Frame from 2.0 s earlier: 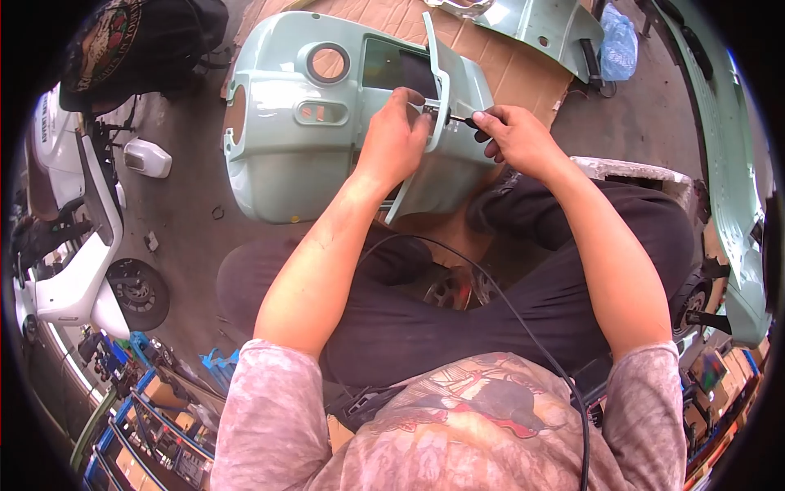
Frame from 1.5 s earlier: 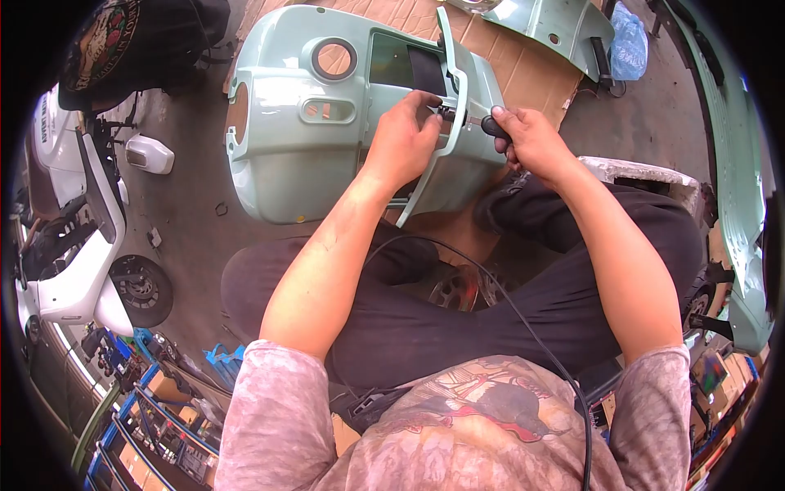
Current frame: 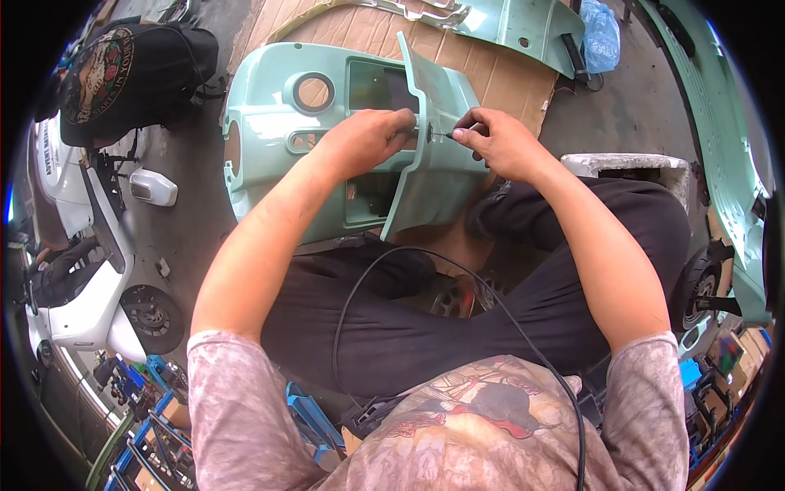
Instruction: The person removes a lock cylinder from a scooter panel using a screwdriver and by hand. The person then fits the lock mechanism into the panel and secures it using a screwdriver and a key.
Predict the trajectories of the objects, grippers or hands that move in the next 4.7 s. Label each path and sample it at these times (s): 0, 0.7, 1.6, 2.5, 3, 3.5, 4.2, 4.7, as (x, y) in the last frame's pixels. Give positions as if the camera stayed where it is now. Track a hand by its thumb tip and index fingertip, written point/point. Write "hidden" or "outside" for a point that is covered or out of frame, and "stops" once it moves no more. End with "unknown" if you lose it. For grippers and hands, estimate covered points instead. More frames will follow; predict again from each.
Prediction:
mint green compartment lid: (423, 137) (433, 148) (446, 109) (434, 148) (438, 153) stops
black-headed key: (466, 133) (467, 143) hidden (467, 155) stops
black lock cylinder: (426, 133) (424, 139) hidden (415, 137) (439, 143) stops
long green-handled screwdriver: hidden hidden (618, 250) (596, 223) (563, 189) (545, 167) (572, 175) (561, 171)
left hand: (402, 136)/(407, 125) (400, 146)/(401, 137) (362, 136)/(362, 116) (396, 138)/(405, 125) (427, 136)/(438, 130) (428, 135)/(439, 130) (430, 145)/(434, 130) (430, 145)/(433, 129)
right hand: (455, 134)/(461, 135) (448, 143)/(453, 137) (414, 172)/(410, 147) (638, 287)/(641, 273) (641, 274)/(624, 221) (646, 231)/(612, 175) (651, 249)/(628, 193) (647, 241)/(619, 186)

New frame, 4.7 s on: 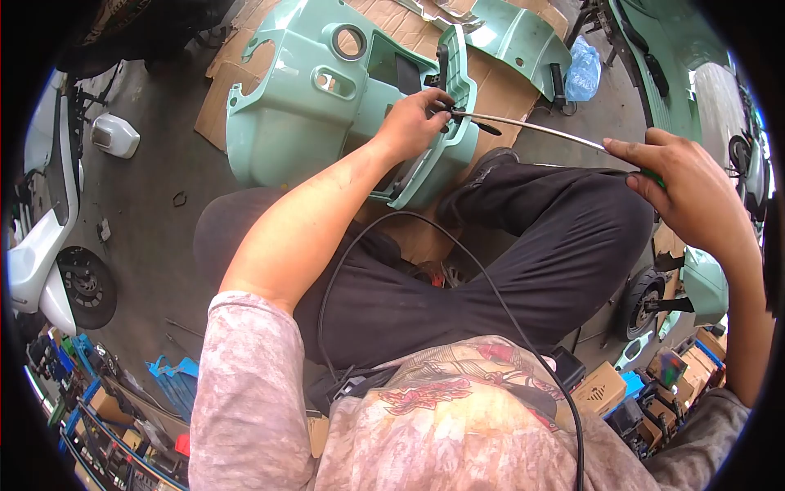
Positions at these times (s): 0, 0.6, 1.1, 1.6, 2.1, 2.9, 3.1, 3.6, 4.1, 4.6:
long green-handled screwdriver: (574, 137) (578, 155) (632, 165) hidden hidden hidden hidden hidden hidden hidden
left hand: (446, 115)/(450, 103) (449, 115)/(451, 105) (444, 107)/(448, 100) (437, 104)/(439, 101) (442, 107)/(444, 100) (435, 101)/(434, 96) (435, 101)/(435, 96) (441, 103)/(439, 100) stops
right hand: (643, 177)/(621, 143) (645, 203)/(627, 169) (630, 244)/(629, 231) (583, 242)/(585, 236) (645, 152)/(650, 134) (484, 115)/(487, 137) (484, 113)/(484, 133) (489, 110)/(486, 141) (484, 111)/(482, 135) (481, 118)/(483, 128)

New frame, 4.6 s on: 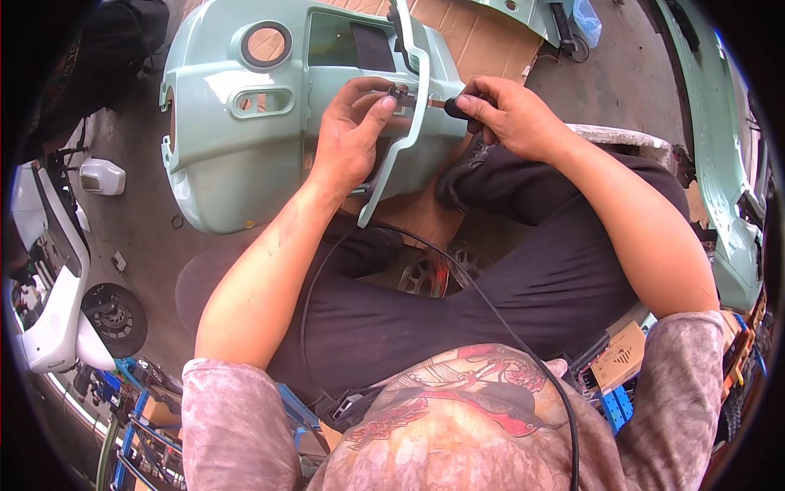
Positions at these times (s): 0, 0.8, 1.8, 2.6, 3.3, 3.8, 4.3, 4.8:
black-headed key: (455, 108) (452, 107) (454, 109) (454, 108) (455, 87) (456, 109) stops
left hand: (392, 99)/(393, 87) (396, 105)/(392, 91) (404, 107)/(401, 93) (412, 105)/(405, 91) stops
right hand: (458, 101)/(464, 110) (457, 103)/(464, 110) (413, 87)/(438, 74) (420, 84)/(441, 89) (420, 91)/(446, 89) (416, 92)/(440, 93) stops

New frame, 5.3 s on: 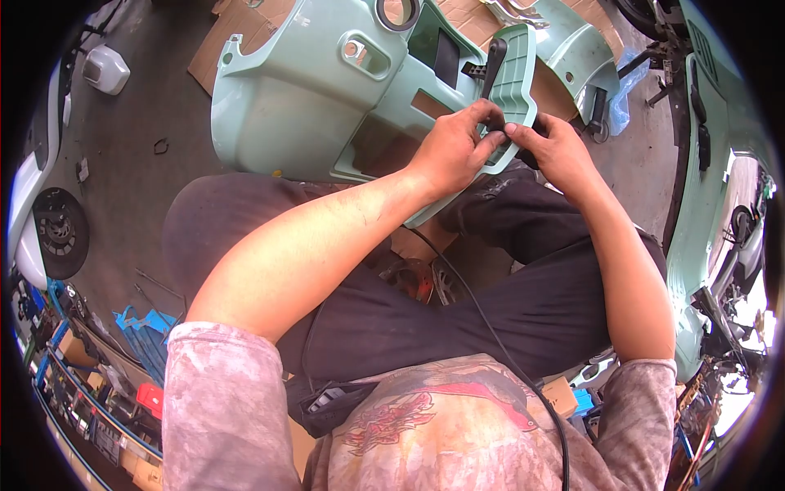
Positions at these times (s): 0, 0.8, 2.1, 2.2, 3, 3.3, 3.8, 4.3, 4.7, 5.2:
mint green compartment lid: (505, 135) (503, 132) (492, 131) (492, 132) (497, 129) (495, 133) (494, 119) (489, 124) (490, 133) (505, 141)
black lock cylinder: (498, 128) (489, 129) (458, 123) (457, 122) (460, 122) hidden hidden hidden hidden hidden
left hand: (499, 138)/(497, 123) (494, 135)/(497, 114) (488, 131)/(491, 110) (485, 133)/(493, 113) (483, 128)/(491, 118) (483, 127)/(496, 121) (493, 125)/(492, 102) (489, 125)/(492, 120) (490, 128)/(504, 131) (512, 143)/(522, 133)
right hand: (509, 126)/(512, 133) (539, 144)/(530, 152) (534, 139)/(520, 150) (534, 137)/(520, 149) (538, 141)/(533, 150) (534, 140)/(531, 149) (534, 137)/(532, 147) (529, 142)/(523, 152) (534, 143)/(533, 156) (546, 153)/(546, 166)

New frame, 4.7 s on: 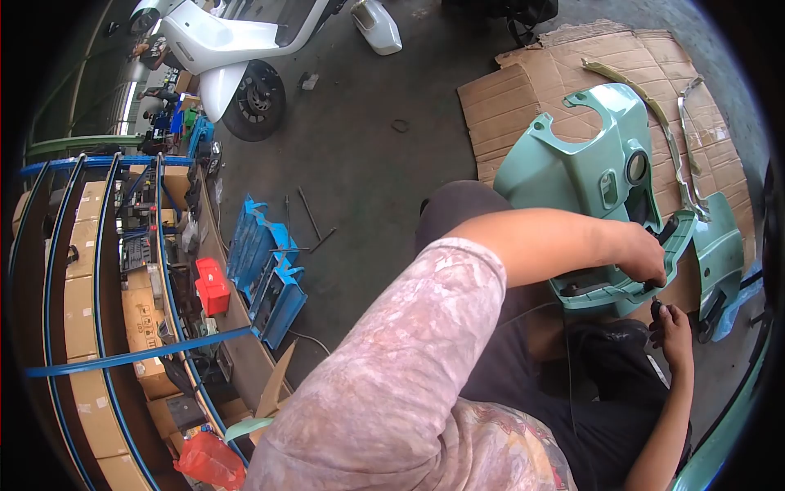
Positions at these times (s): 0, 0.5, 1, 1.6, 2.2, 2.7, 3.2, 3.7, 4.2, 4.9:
mint green compartment lid: (644, 282) (650, 295) (650, 297) (659, 300) (659, 290) (637, 261) (612, 244) (607, 246) (602, 256) (602, 256)
black-headed key: (657, 309) (662, 323) (664, 324) (671, 325) (676, 321) (656, 279) (636, 233) (631, 230) (626, 235) (626, 246)
black lock cylinder: hidden hidden hidden (646, 289) (638, 273) (619, 228) stops
left hand: (647, 277)/(652, 285) (653, 296)/(660, 293) (655, 296)/(663, 287) (650, 291)/(661, 282) (648, 283)/(658, 274) (627, 124)/(598, 84) (609, 124)/(576, 93) (619, 138)/(590, 98) (627, 136)/(597, 135) (640, 143)/(612, 138)
right hand: (663, 305)/(657, 315) (666, 317)/(661, 327) (667, 318)/(663, 327) (666, 317)/(662, 328) (660, 314)/(665, 310) (648, 267)/(637, 276) (628, 236)/(628, 243) (625, 231)/(626, 239) (629, 226)/(621, 239) (632, 243)/(619, 253)

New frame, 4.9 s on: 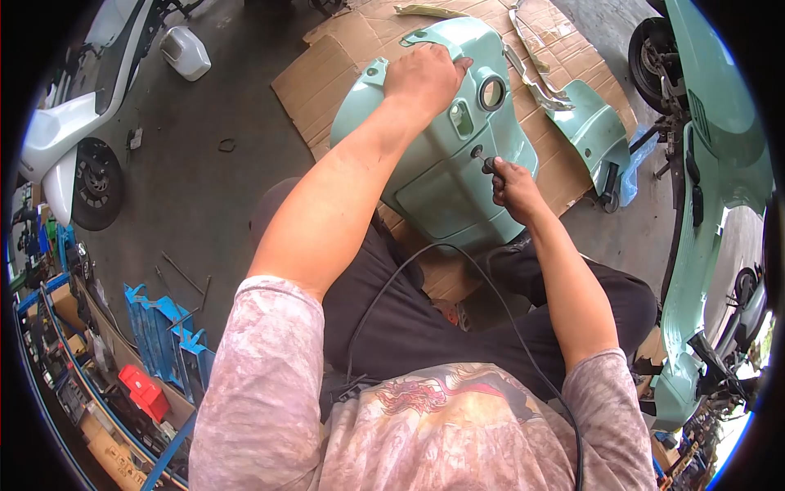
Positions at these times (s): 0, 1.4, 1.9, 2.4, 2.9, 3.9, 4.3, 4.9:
black-headed key: (488, 164) (488, 161) (490, 163) (491, 161) (494, 164) (496, 160) (511, 165) (500, 159)
right hand: (495, 158)/(486, 172) (490, 152)/(484, 170) (494, 154)/(486, 172) (489, 151)/(490, 168) (562, 125)/(558, 125) (492, 167)/(501, 175) (517, 171)/(522, 171) (504, 150)/(504, 131)

